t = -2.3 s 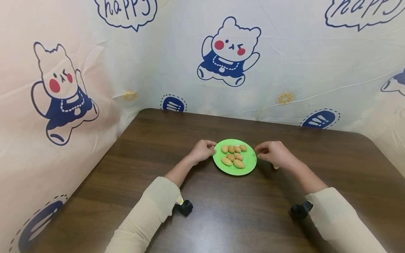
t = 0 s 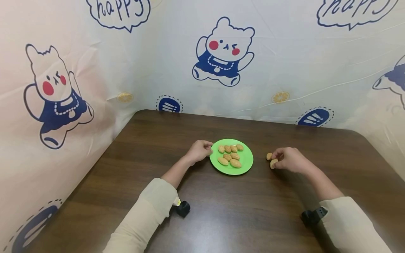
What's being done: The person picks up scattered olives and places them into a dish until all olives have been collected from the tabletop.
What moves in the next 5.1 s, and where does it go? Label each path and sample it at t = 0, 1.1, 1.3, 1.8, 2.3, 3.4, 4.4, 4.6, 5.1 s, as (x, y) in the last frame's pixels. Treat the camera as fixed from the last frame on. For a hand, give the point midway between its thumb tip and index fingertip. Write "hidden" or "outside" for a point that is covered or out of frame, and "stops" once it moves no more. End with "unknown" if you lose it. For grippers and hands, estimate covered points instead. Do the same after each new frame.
pale tan olive: (274, 164) (262, 156) (259, 155) (251, 155) (245, 158) (243, 159) stops
right hand: (266, 164) (256, 156) (253, 155) (245, 155) (240, 157) (237, 159) (238, 158) (239, 158) (247, 155)

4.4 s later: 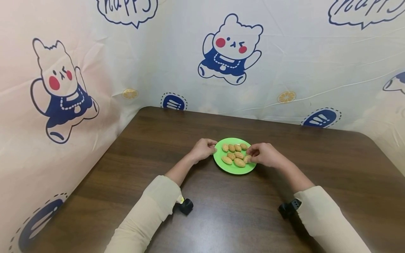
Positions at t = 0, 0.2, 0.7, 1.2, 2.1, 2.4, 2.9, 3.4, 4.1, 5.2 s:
orange-tan olive: hidden hidden hidden (274, 157) (274, 157) (274, 157) (273, 158) (273, 159) (271, 154) (261, 148)
right hand: (242, 158) (243, 157) (251, 155) (262, 150) (269, 154) (268, 156) (268, 158) (268, 159) (267, 155) (257, 149)

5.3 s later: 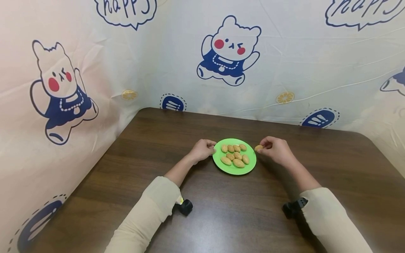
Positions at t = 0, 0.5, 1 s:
orange-tan olive: (259, 148) (254, 149) (246, 149)
right hand: (255, 149) (248, 149) (243, 150)

